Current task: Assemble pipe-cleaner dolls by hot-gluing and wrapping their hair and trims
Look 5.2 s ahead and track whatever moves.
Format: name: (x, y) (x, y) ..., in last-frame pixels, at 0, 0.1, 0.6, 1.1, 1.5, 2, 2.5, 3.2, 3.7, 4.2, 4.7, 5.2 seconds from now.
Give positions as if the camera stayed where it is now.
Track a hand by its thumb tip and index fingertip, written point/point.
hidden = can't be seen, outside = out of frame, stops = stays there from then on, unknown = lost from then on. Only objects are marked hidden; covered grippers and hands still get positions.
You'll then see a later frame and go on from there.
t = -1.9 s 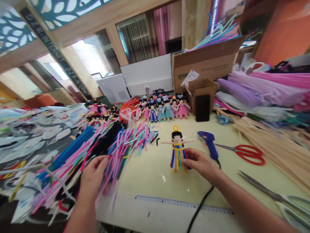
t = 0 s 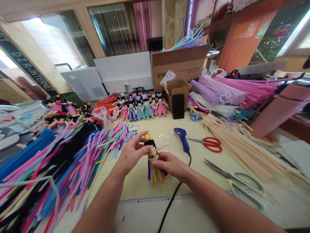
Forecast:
pipe-cleaner doll with rainbow skirt: (153, 159) (153, 159) (154, 159) (154, 159) (154, 160) (154, 158) (153, 154) (156, 147) stops
left hand: (151, 147)/(148, 132) (151, 147)/(148, 133) (151, 147)/(149, 133) (152, 148)/(150, 135) (152, 148)/(148, 132) (150, 146)/(146, 131) (153, 145)/(150, 140) (152, 146)/(154, 145) (154, 153)/(154, 143) (156, 156)/(155, 145) (155, 155)/(154, 143) (154, 156)/(153, 154)
right hand: (150, 163)/(152, 165) (149, 164)/(152, 165) (150, 164)/(153, 166) (149, 165)/(154, 167) (150, 166)/(153, 167) (150, 164)/(153, 164) (154, 153)/(153, 160) (158, 151)/(154, 150) (159, 147)/(154, 148) (159, 148)/(155, 149) (158, 148)/(155, 147) (159, 150)/(158, 146)

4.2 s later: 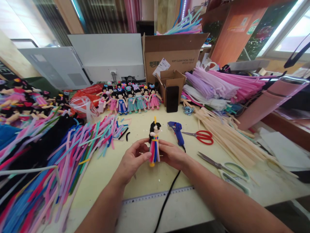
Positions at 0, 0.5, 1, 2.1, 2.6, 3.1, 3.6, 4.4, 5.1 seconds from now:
pipe-cleaner doll with rainbow skirt: (155, 143) (152, 142) (153, 142) (141, 145) (138, 147) (138, 147) (137, 146) (145, 138) (142, 142)
left hand: (152, 153)/(150, 140) (150, 151)/(148, 138) (149, 152)/(147, 150) (149, 150)/(148, 147) (145, 148)/(144, 145) (145, 148)/(145, 144) (146, 148)/(144, 145) (142, 145)/(147, 142) (144, 147)/(145, 142)
right hand: (154, 144)/(150, 146) (154, 144)/(150, 142) (155, 146)/(153, 142) (147, 167)/(148, 143) (149, 159)/(151, 150) (156, 149)/(156, 152) (154, 152)/(154, 153) (155, 151)/(156, 148) (153, 152)/(153, 150)

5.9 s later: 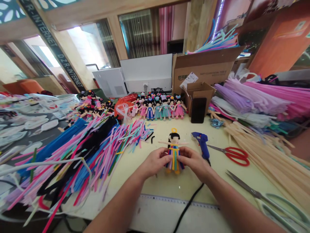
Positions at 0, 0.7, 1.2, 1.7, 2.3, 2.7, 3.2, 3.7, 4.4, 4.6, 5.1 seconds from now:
left hand: (173, 157)/(173, 154) (184, 183)/(187, 176) unknown
right hand: (174, 156)/(174, 153) (177, 155)/(178, 153) (181, 150)/(181, 148) (183, 150)/(182, 148) (182, 150)/(181, 149) (181, 150)/(180, 149) (181, 151)/(179, 151) (181, 151)/(180, 151) (180, 155)/(179, 154) stops

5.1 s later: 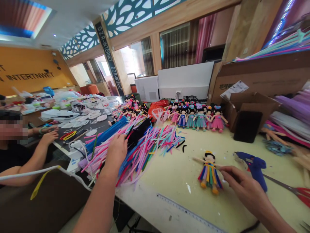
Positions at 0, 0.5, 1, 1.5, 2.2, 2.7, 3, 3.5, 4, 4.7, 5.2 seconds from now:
short teal pipe cleaner: hidden hidden hidden hidden (158, 127) (217, 168) (221, 159) (212, 161) (213, 162) (217, 163) (215, 164)
left hand: (126, 140)/(127, 137) (134, 136)/(135, 135) (154, 145)/(157, 146) (160, 141)/(160, 143) (160, 132)/(159, 129) (211, 173)/(211, 166) (207, 164)/(206, 164) (209, 162)/(207, 162) (207, 162)/(207, 164) (181, 144)/(182, 144) (192, 146)/(194, 146)
right hand: (221, 173)/(217, 171) (221, 171)/(217, 171) (220, 171)/(215, 172) (221, 170)/(216, 171) (226, 167)/(221, 166) (224, 165)/(217, 163) (222, 163)/(223, 168) (219, 170)/(212, 168) (225, 167)/(219, 167) (225, 169)/(221, 169) (223, 168)/(219, 168)

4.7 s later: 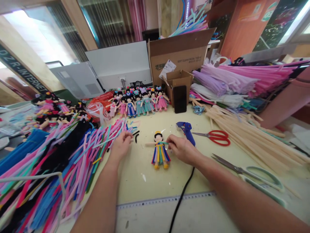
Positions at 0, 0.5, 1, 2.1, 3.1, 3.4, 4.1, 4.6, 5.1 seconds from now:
left hand: (130, 138)/(133, 138) (139, 137)/(143, 135) (159, 148)/(156, 149) (160, 147)/(158, 151) (160, 142)/(157, 145) (157, 139)/(157, 145) (159, 145)/(158, 150) (159, 140)/(156, 145) (161, 146)/(160, 148)
right hand: (170, 144)/(167, 146) (167, 145)/(165, 147) (163, 146)/(163, 148) (164, 145)/(164, 148) (166, 143)/(161, 143) (167, 141)/(162, 142) (165, 144)/(162, 146) (163, 146)/(159, 146) (166, 145)/(163, 147)

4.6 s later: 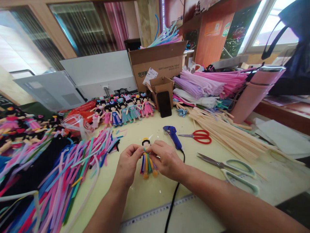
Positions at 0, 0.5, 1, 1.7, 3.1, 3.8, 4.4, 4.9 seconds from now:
left hand: (145, 148)/(143, 153) (147, 154)/(147, 156) (148, 153)/(145, 159) (145, 149)/(145, 158) (148, 148)/(145, 155) (153, 156)/(148, 161) (150, 152)/(147, 157) (150, 149)/(145, 157)

